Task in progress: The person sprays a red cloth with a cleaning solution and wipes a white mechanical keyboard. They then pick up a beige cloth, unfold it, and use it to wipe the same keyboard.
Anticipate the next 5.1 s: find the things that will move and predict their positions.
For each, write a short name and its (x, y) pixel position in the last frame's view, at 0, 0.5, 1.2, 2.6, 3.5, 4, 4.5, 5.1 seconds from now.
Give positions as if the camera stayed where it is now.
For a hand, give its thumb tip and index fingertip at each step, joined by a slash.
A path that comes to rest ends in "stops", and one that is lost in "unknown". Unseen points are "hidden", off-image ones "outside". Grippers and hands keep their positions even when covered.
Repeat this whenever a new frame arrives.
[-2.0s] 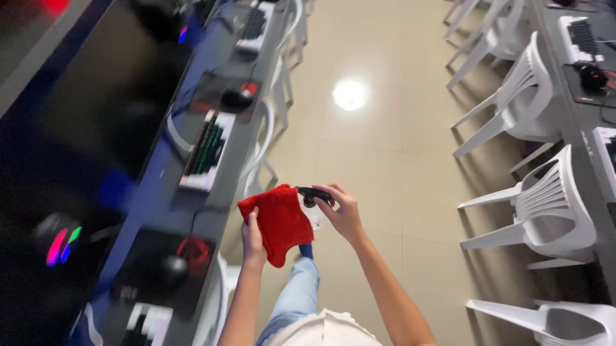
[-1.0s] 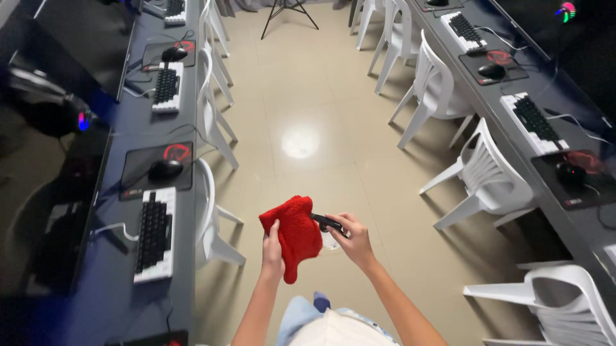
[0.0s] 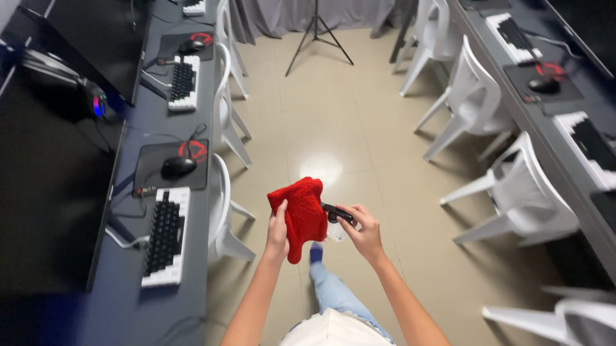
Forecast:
red cloth: (301, 214) (254, 112) (200, 25) outside outside outside outside outside
clear spray bottle with black trigger: (335, 224) (287, 114) (231, 24) hidden (191, 14) stops
left hand: (284, 201)/(293, 196) (233, 103)/(241, 104) (182, 19)/(189, 22) (157, 21)/(163, 27) outside outside outside outside
right hand: (339, 218)/(339, 205) (282, 89)/(279, 78) outside outside outside outside outside outside

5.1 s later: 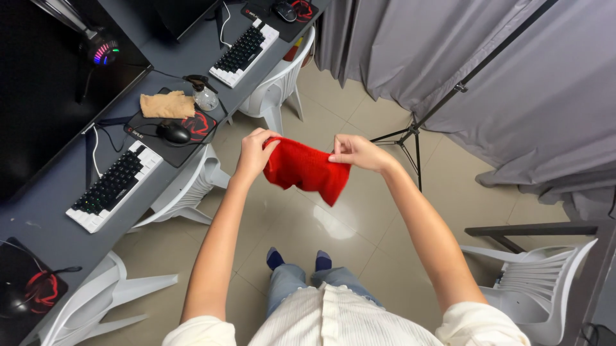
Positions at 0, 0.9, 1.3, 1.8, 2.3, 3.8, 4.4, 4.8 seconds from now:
red cloth: (307, 170) (246, 183) (202, 150) (180, 145) (192, 127) (246, 117) (282, 113) (250, 107)
clear spray bottle with black trigger: (204, 95) (204, 95) (204, 95) (197, 86) (191, 82) (287, 146) (331, 179) (308, 172)
left hand: (277, 140)/(278, 136) (248, 158)/(244, 155) (197, 144)/(204, 148) (177, 135)/(185, 136) (188, 116)/(196, 116) (241, 102)/(248, 110) (264, 70)/(276, 69) (229, 72)/(240, 69)
right hand: (330, 159)/(342, 157) (238, 148)/(238, 144) (208, 92)/(211, 75) (212, 91)/(209, 66) (207, 108)/(199, 110) (275, 134)/(269, 131) (322, 166)/(317, 161) (298, 160)/(291, 155)

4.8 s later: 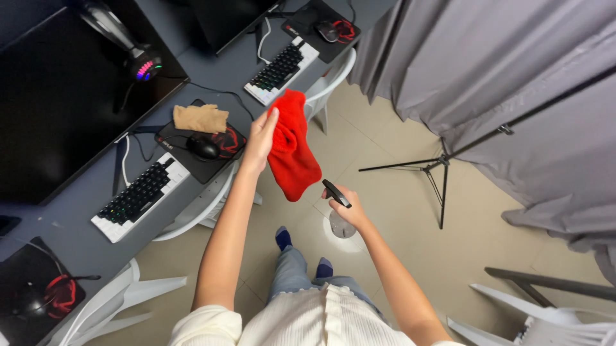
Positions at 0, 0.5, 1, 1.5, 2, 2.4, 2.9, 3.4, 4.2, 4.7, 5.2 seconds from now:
red cloth: (292, 146) (244, 167) (227, 167) (240, 151) (308, 145) (331, 165) (340, 175) (341, 165) (292, 156) (306, 141) (277, 162)
clear spray bottle with black trigger: (341, 215) (254, 132) (228, 118) (234, 112) stops
left hand: (275, 111)/(286, 106) (238, 143)/(244, 148) (217, 147)/(226, 151) (232, 133)/(240, 133) (271, 149)/(270, 138) (294, 136)/(298, 132) (295, 139)/(302, 139) (313, 143)/(322, 146) (286, 128)/(291, 125) (278, 124)/(279, 119) (282, 132)/(287, 124)
right hand: (332, 202)/(326, 196) (240, 129)/(243, 110) (210, 113)/(224, 85) (241, 122)/(238, 118) (327, 133)/(328, 130) (359, 162)/(359, 157) (387, 156)/(393, 163) (358, 147)/(362, 145) (338, 139)/(339, 129) (337, 119)/(338, 110) (306, 137)/(301, 128)

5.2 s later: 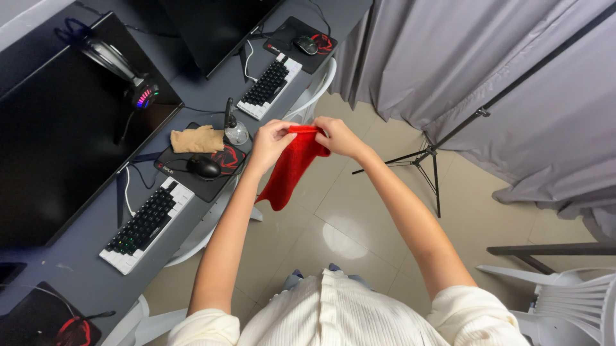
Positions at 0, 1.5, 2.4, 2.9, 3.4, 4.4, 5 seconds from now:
red cloth: (293, 163) (328, 201) (330, 179) (336, 182) (313, 182) (303, 193) (165, 213)
left hand: (294, 134)/(298, 126) (286, 163)/(295, 161) (320, 171)/(324, 164) (334, 177)/(336, 162) (291, 169)/(298, 150) (278, 203)/(279, 190) (143, 233)/(137, 228)
right hand: (316, 136)/(311, 129) (386, 244)/(374, 244) (333, 156)/(335, 152) (337, 159)/(342, 156) (341, 194)/(346, 182) (328, 185)/(327, 180) (184, 194)/(181, 189)

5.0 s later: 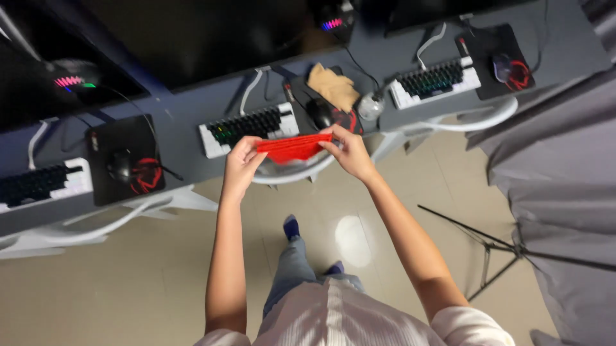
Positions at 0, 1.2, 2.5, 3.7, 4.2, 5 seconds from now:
red cloth: (294, 148) (266, 136) (258, 106) (251, 89) (255, 104) (243, 79)
left hand: (266, 151)/(264, 143) (243, 108)/(238, 113) (232, 105)/(229, 103) (222, 76)/(215, 63) (229, 129)/(223, 122) (220, 82)/(214, 68)
right hand: (321, 145)/(321, 138) (259, 100)/(270, 101) (266, 85)/(267, 86) (275, 79)/(276, 73) (285, 128)/(289, 118) (277, 72)/(273, 60)

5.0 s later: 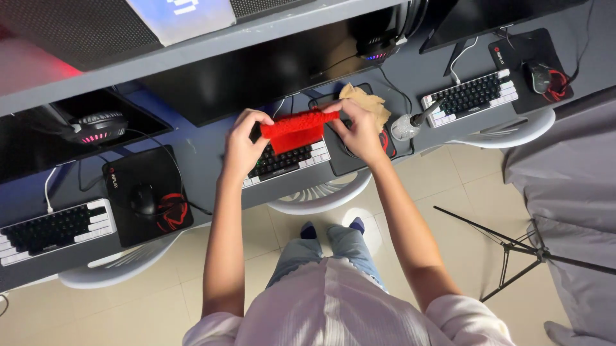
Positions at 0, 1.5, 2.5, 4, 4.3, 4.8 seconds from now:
red cloth: (296, 131) (298, 170) (297, 166) (299, 169) (301, 175) (303, 182)
left hand: (272, 134)/(267, 123) (279, 162)/(272, 163) (282, 172)/(276, 161) (302, 211)/(296, 194) (305, 224)/(302, 211) (307, 234)/(305, 223)
right hand: (332, 120)/(328, 109) (308, 145)/(315, 139) (318, 160)/(314, 147) (330, 201)/(326, 179) (338, 210)/(329, 194) (348, 216)/(335, 208)

